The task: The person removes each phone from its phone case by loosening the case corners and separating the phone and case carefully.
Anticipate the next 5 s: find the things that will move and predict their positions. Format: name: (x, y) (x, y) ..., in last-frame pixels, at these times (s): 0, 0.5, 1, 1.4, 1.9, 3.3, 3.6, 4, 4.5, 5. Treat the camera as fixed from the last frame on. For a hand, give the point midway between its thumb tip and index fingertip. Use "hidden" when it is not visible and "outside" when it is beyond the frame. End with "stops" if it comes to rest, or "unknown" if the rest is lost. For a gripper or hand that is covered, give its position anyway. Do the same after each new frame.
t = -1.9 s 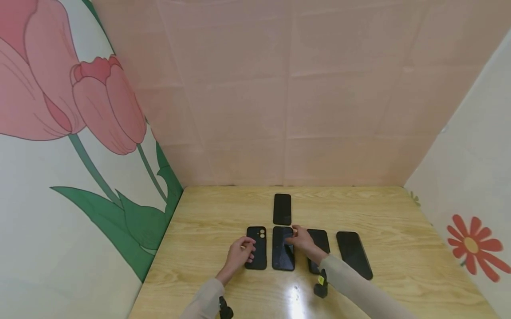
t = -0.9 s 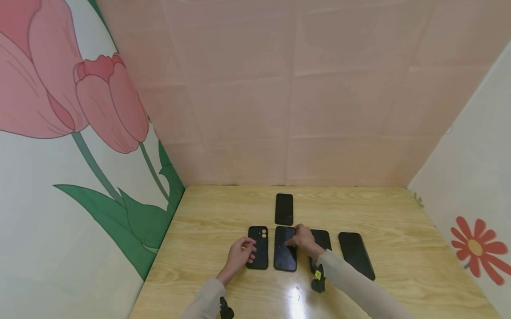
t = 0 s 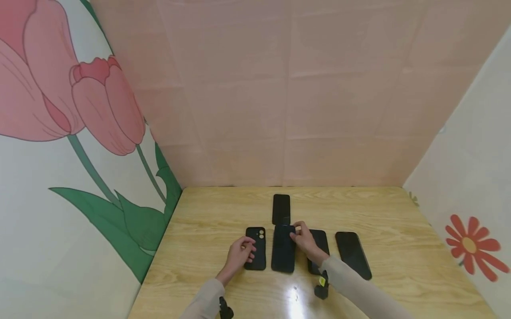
left hand: (262, 243) (265, 243) (267, 242) (271, 239) (279, 242) (280, 238) stops
right hand: (302, 231) (302, 229) (300, 227) (298, 226) (294, 225) (292, 227) (292, 225) (291, 226) (294, 228) (295, 229)

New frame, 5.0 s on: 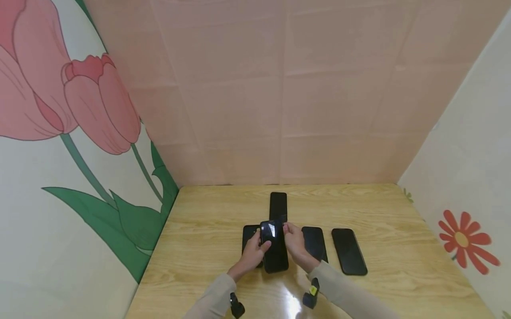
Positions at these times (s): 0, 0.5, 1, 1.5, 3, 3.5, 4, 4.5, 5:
black smartphone with silver edge: (275, 246) (274, 246) (275, 247) (276, 248) (269, 246) (268, 242) (267, 236) stops
black phone case: (275, 247) (274, 248) (275, 249) (276, 250) (269, 248) (268, 243) (267, 238) stops
left hand: (280, 237) (279, 237) (279, 237) (280, 237) (274, 237) (273, 234) (272, 232) stops
right hand: (291, 227) (292, 229) (293, 230) (294, 229) (286, 228) (286, 231) (287, 235) (286, 242) (292, 238)

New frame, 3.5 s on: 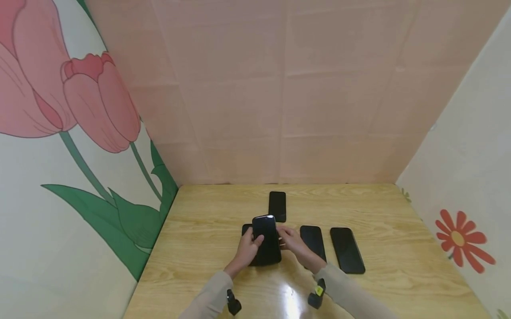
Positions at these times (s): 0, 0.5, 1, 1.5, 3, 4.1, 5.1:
right hand: (285, 230) (286, 233) (285, 241) (290, 237) (284, 243) stops

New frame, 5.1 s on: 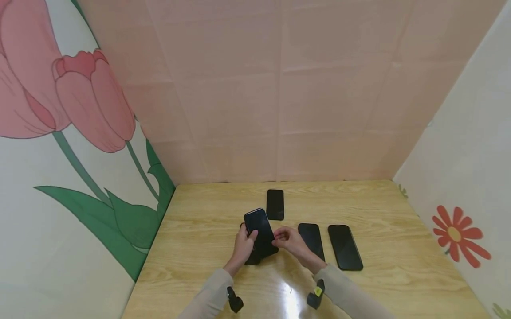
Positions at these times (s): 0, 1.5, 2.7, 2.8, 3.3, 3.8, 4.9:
black smartphone with silver edge: (261, 233) (265, 233) (268, 234) (268, 234) (271, 233) (275, 230) (285, 219)
right hand: (283, 239) (283, 239) (286, 238) (286, 239) (289, 237) (294, 233) (304, 225)

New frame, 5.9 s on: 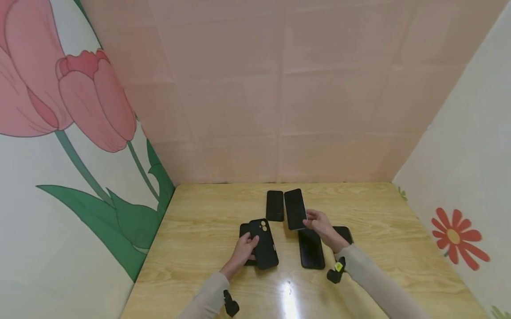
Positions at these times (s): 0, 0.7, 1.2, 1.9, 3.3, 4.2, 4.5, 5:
black smartphone with silver edge: (295, 209) (304, 203) stops
black phone case: (264, 243) (266, 244) (266, 245) (265, 245) (267, 247) (272, 247) (274, 246) (277, 245)
left hand: (268, 237) (271, 236) (269, 236) (269, 236) (270, 238) (272, 238) (276, 238) (279, 236)
right hand: (313, 216) (322, 209) (321, 208) (322, 210) (325, 210) (322, 217) (319, 223) (318, 227)

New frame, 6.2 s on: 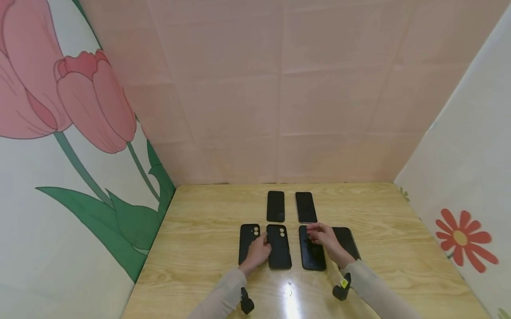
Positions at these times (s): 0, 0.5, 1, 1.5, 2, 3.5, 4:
right hand: (319, 231) (318, 232) (323, 232) (329, 234) (325, 240) (327, 230) (328, 228)

